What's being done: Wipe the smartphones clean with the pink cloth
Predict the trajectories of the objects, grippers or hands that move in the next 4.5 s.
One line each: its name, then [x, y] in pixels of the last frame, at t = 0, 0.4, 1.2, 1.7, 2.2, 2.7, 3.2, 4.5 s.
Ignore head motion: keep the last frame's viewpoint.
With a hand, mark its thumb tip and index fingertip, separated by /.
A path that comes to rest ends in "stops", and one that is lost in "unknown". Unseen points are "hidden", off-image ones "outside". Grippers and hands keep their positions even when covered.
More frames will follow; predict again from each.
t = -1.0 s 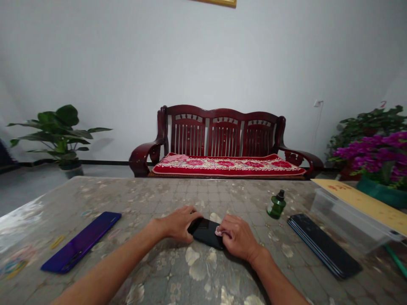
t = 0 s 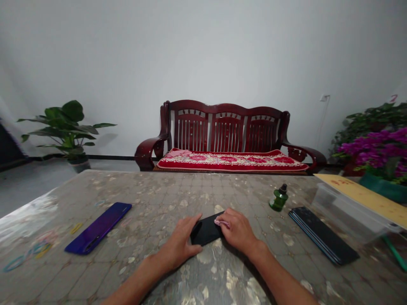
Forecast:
dark teal smartphone: [207, 229] [209, 228] [211, 224] [211, 222] [213, 218] [213, 216] [213, 217] [214, 210]
small pink cloth: [219, 222] [224, 215] [227, 214] [224, 213] [225, 214] [223, 217] [220, 220] [232, 203]
left hand: [197, 248]/[202, 217] [200, 247]/[199, 215] [200, 238]/[201, 212] [199, 234]/[201, 210] [199, 228]/[202, 205] [199, 227]/[202, 205] [200, 228]/[204, 207] [199, 210]/[201, 212]
right hand: [222, 220]/[219, 224] [227, 216]/[224, 218] [229, 214]/[226, 217] [227, 214]/[224, 216] [228, 215]/[226, 217] [226, 217]/[223, 219] [225, 220]/[220, 222] [234, 204]/[228, 200]

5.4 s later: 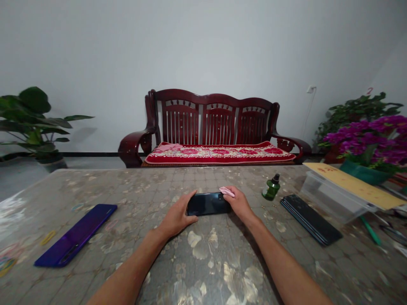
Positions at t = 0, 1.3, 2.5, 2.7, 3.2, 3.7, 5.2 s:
small pink cloth: [226, 191] [220, 204] [225, 201] [221, 201] [227, 197] [218, 197] [225, 208]
left hand: [194, 217]/[197, 192] [197, 223]/[197, 207] stops
right hand: [224, 196]/[221, 190] [221, 204]/[217, 206] [227, 200]/[223, 203] [225, 201]/[220, 203] [228, 196]/[226, 198] [220, 196]/[217, 199] [227, 207]/[226, 210]

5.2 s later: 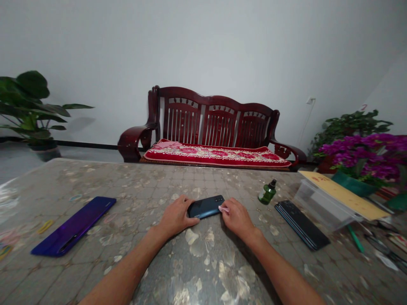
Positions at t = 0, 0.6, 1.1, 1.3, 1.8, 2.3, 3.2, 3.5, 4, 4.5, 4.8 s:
small pink cloth: [223, 209] [222, 200] [218, 200] [215, 196] [211, 202] [208, 201] [203, 203] [213, 195] [214, 193] [214, 192] [214, 207]
left hand: [196, 219]/[195, 203] [197, 219]/[195, 204] [199, 221]/[191, 207] [202, 230]/[195, 213] [200, 225]/[205, 219] stops
right hand: [225, 208]/[223, 211] [223, 199]/[220, 202] [217, 199]/[216, 202] [214, 196]/[213, 198] [213, 201]/[210, 202] [211, 200]/[208, 202] [206, 202]/[201, 204] [213, 197]/[210, 198] [216, 193]/[213, 194] [214, 193]/[212, 194] [215, 206]/[212, 208]

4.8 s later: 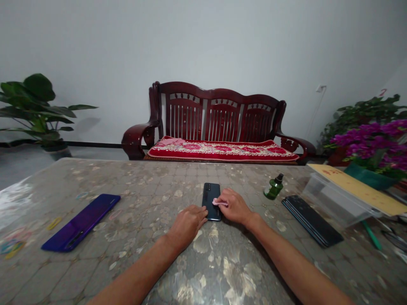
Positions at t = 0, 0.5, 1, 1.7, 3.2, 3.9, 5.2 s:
small pink cloth: [218, 202] [219, 211] [211, 191] [209, 208] [220, 206] [223, 200] [211, 207]
left hand: [205, 219]/[208, 215] [205, 219]/[208, 215] [206, 218]/[207, 216] [206, 218]/[206, 219] [195, 201]/[208, 187] [196, 216]/[201, 198] [197, 215]/[198, 198]
right hand: [219, 201]/[216, 204] [221, 211]/[216, 214] [212, 194]/[209, 195] [210, 207]/[207, 209] [218, 207]/[219, 208] [222, 200]/[221, 202] [215, 208]/[212, 210]

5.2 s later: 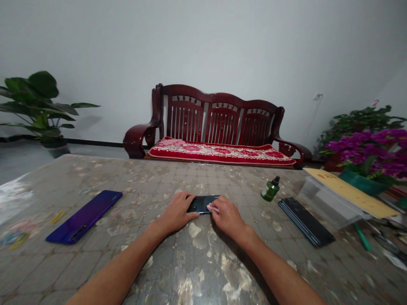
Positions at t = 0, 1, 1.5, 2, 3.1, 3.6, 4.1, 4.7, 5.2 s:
small pink cloth: [211, 207] [207, 198] [202, 197] [201, 197] [214, 191] [207, 191] [202, 193] [202, 206] [208, 208]
left hand: [196, 214]/[197, 198] [197, 214]/[197, 199] [198, 214]/[196, 199] [199, 214]/[197, 199] [203, 216]/[197, 202] [198, 221]/[202, 221] [202, 223]/[201, 225] stops
right hand: [214, 208]/[211, 210] [211, 196]/[209, 200] [206, 196]/[204, 199] [205, 196]/[203, 199] [216, 191]/[212, 192] [208, 191]/[206, 193] [205, 195]/[201, 197] [205, 206]/[201, 208] [211, 207]/[205, 210]

